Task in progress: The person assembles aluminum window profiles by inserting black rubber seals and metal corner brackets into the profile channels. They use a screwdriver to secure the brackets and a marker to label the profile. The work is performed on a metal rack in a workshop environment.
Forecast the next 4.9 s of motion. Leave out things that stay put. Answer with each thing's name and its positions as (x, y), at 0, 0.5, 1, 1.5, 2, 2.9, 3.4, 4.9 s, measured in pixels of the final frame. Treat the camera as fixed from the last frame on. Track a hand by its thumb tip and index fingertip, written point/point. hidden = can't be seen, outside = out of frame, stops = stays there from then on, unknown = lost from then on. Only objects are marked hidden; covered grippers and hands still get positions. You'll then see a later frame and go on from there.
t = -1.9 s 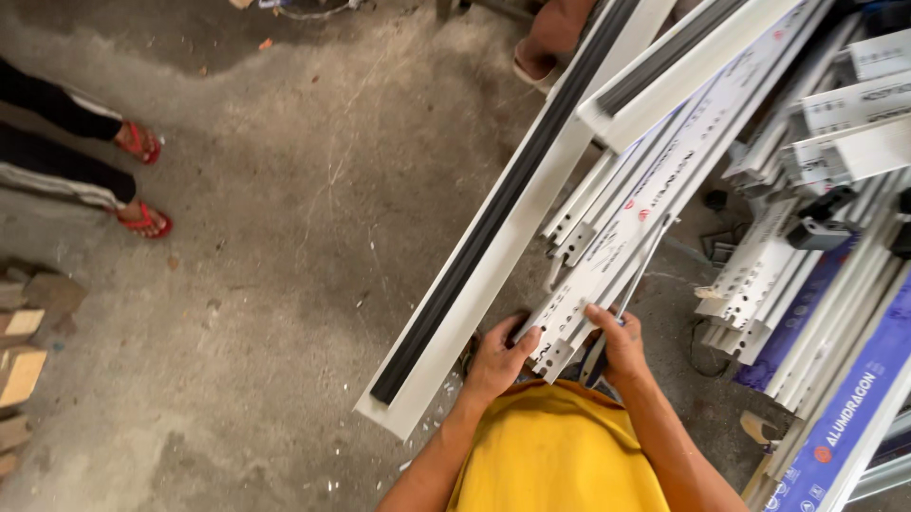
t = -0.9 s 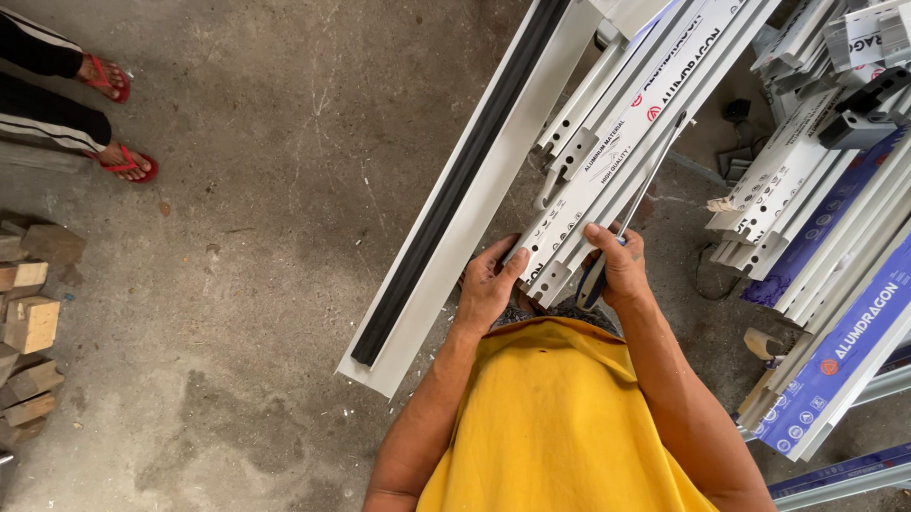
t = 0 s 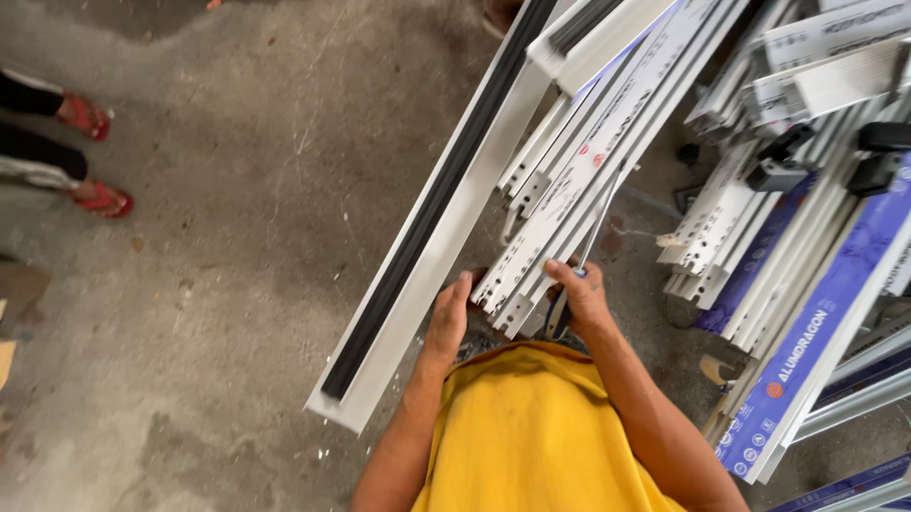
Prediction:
blue-handled screwdriver: (581, 270) (592, 281) (649, 313) (859, 296) outside (864, 303) (888, 211) (829, 314)
long white aluminum profile with punched end: (615, 137) (619, 129) (658, 135) outside stops
black roller insert with blue wheels: outside outside outside outside outside outside outside (850, 271)
short white Alumdragon aluminum profile: (854, 78) (854, 78) (854, 78) (854, 78) (854, 78) (854, 78) (854, 78) outside
left hand: (466, 275)/(498, 280) (497, 321)/(487, 273) (515, 332)/(500, 286) (463, 354)/(451, 331) (712, 179)/(704, 155) outside outside outside
right hand: (549, 268)/(549, 267) (567, 270)/(562, 269) (614, 311)/(611, 306) (819, 275)/(809, 271) (905, 229)/(889, 218) (840, 285)/(819, 273) (849, 202)/(830, 194) (835, 290)/(822, 293)

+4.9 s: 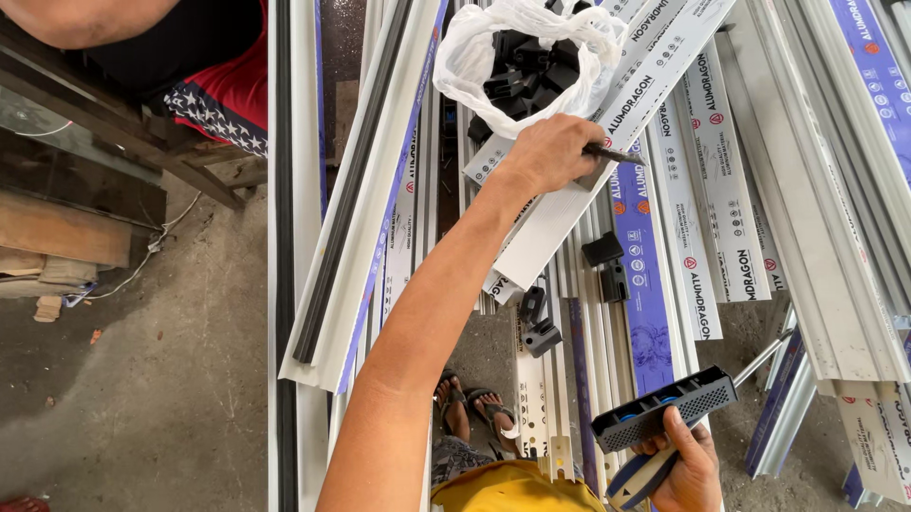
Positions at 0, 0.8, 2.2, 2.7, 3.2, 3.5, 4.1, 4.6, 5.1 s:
blue-handled screwdriver: (683, 439) (671, 410) outside outside outside outside outside outside outside
black roller insert with blue wheels: (663, 408) (651, 397) outside outside outside outside outside outside outside
short white Alumdragon aluminum profile: (619, 128) (610, 114) outside outside outside outside outside outside outside
left hand: (592, 164)/(596, 155) (582, 200)/(540, 180) outside outside outside outside outside outside outside
right hand: (674, 412)/(669, 416) (659, 393)/(652, 395) outside outside outside outside outside outside outside

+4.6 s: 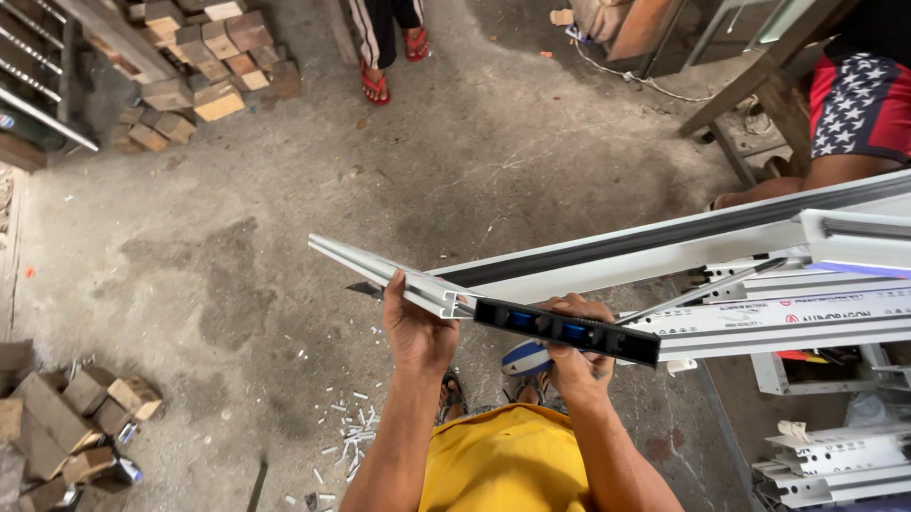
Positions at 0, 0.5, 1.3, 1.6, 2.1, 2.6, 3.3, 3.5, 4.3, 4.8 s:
blue-handled screwdriver: (623, 320) (629, 313) (629, 305) (606, 324) (597, 353) (537, 357) (483, 410) (475, 419) (478, 453) (480, 393)
black roller insert with blue wheels: (567, 330) (576, 322) (560, 313) (547, 338) (495, 346) (451, 362) (421, 425) (419, 436) (418, 450) (431, 418)
short white Alumdragon aluminum profile: (391, 274) (385, 278) (384, 280) (365, 270) (347, 271) (310, 253) (355, 235) (364, 243) (387, 251) (344, 244)
left hand: (399, 276)/(414, 276) (408, 278)/(422, 279) (413, 278)/(432, 280) (410, 281)/(425, 281) (374, 282)/(399, 280) (325, 279)/(365, 258) (352, 295)/(387, 256) (357, 295)/(394, 257) (366, 296)/(419, 255) (353, 301)/(395, 259)
right hand: (553, 349)/(561, 312) (567, 343)/(568, 314) (543, 333)/(555, 307) (517, 347)/(537, 324) (585, 408)/(543, 315) (489, 425)/(478, 356) (445, 499)/(437, 359) (439, 505)/(430, 368) outside/(428, 386) (446, 482)/(438, 359)

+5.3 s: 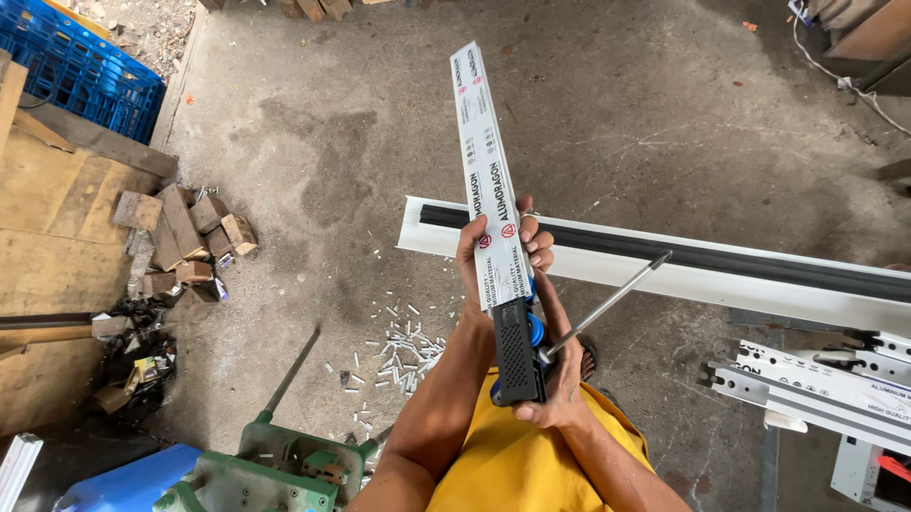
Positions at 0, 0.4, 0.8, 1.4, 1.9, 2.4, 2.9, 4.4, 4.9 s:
blue-handled screwdriver: (572, 334) (606, 319) (608, 312) (602, 325) (604, 318) (647, 311) (627, 321) (612, 327) (613, 324)
black roller insert with blue wheels: (518, 344) (566, 314) (574, 306) (545, 319) (554, 307) (623, 300) (583, 315) (571, 338) (580, 322)
short white Alumdragon aluminum profile: (487, 171) (456, 191) (455, 186) (486, 187) (494, 200) (450, 185) (417, 96) (531, 192) (511, 216)
left hand: (479, 217)/(527, 204) (486, 210)/(505, 213) (493, 207)/(515, 213) (495, 216)/(526, 219) (506, 223)/(536, 229) (517, 221)/(544, 222) (508, 209)/(533, 196) (509, 225)/(556, 248) (507, 219)/(548, 233)
right hand: (522, 404)/(550, 283) (598, 363)/(561, 273) (611, 350)/(569, 271) (562, 366)/(557, 277) (573, 348)/(564, 270) (673, 324)/(613, 317) (591, 322)/(587, 303) (545, 390)/(562, 298) (588, 352)/(570, 282)

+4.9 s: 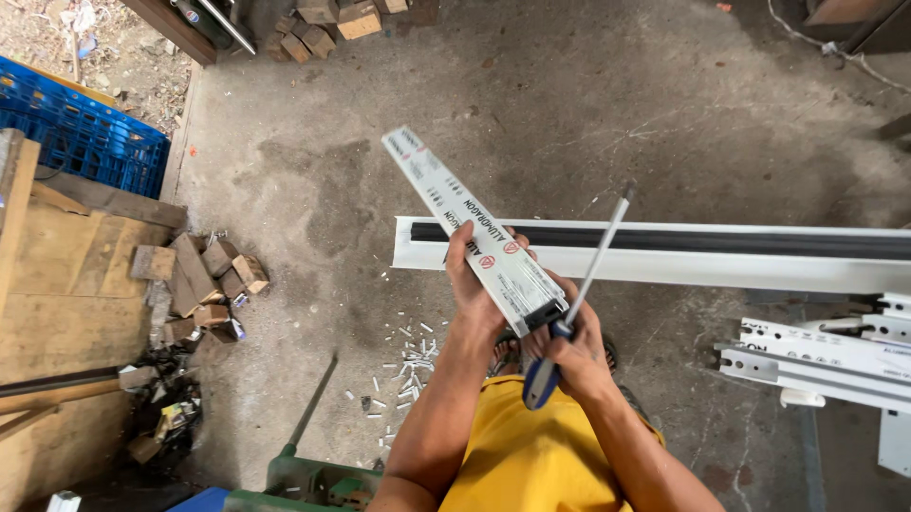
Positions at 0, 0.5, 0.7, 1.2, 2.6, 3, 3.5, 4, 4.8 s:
blue-handled screwdriver: (574, 310) (588, 312) (586, 308) (571, 311) (572, 279) (630, 322) (663, 359) (623, 338) (562, 348)
black roller insert with blue wheels: (541, 313) (556, 320) hidden hidden (518, 283) (534, 294) hidden hidden hidden
short white Alumdragon aluminum profile: (467, 220) (422, 186) (413, 178) (407, 176) (439, 225) (399, 177) (403, 196) (407, 215) (423, 223)
left hand: (463, 224)/(506, 232) (456, 217)/(494, 227) (458, 215)/(493, 223) (469, 207)/(485, 223) (435, 203)/(479, 223) (444, 202)/(467, 218) (489, 239)/(505, 238) (437, 261)/(471, 244) (428, 259)/(472, 251)
right hand: (544, 340)/(534, 275) (547, 331)/(541, 289) (547, 332)/(536, 297) (546, 320)/(528, 305) (507, 297)/(519, 262) (595, 311)/(585, 295) (583, 359)/(622, 320) (559, 366)/(554, 340) (523, 394)/(518, 383)

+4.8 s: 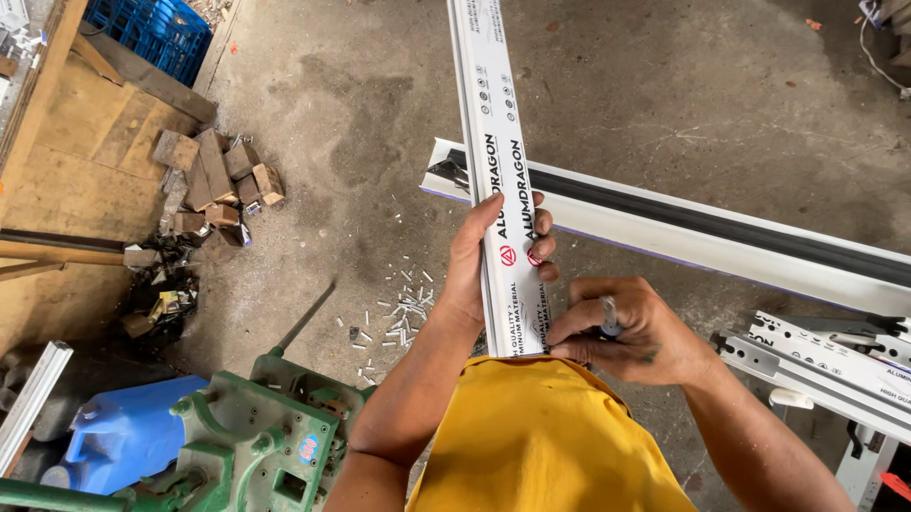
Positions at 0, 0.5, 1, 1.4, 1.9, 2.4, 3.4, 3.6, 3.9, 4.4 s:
blue-handled screwdriver: (611, 319) (602, 347) (568, 371) (555, 364) (554, 327) (550, 325) (649, 310) (657, 321) (668, 320) (871, 429)
black roller insert with blue wheels: hidden hidden (506, 335) (503, 330) (491, 336) (505, 339) (598, 326) (601, 323) (630, 324) (717, 297)
short white Alumdragon aluminum profile: (497, 154) (486, 167) (476, 181) (475, 194) (485, 203) (491, 206) (551, 295) (604, 295) (630, 313) (652, 276)
left hand: (494, 194)/(538, 198) (479, 189)/(523, 208) (476, 194)/(507, 218) (480, 198)/(511, 228) (478, 205)/(513, 233) (493, 220)/(530, 243) (528, 291)/(571, 302) (563, 323)/(559, 298) (626, 353)/(677, 309) (698, 325)/(714, 289)
right hand: (556, 356)/(555, 343) (556, 349)/(547, 333) (570, 353)/(543, 330) (552, 344)/(536, 327) (537, 341)/(510, 324) (531, 303)/(535, 292) (596, 332)/(603, 299) (612, 332)/(621, 304) (633, 338)/(642, 305) (799, 386)/(821, 380)

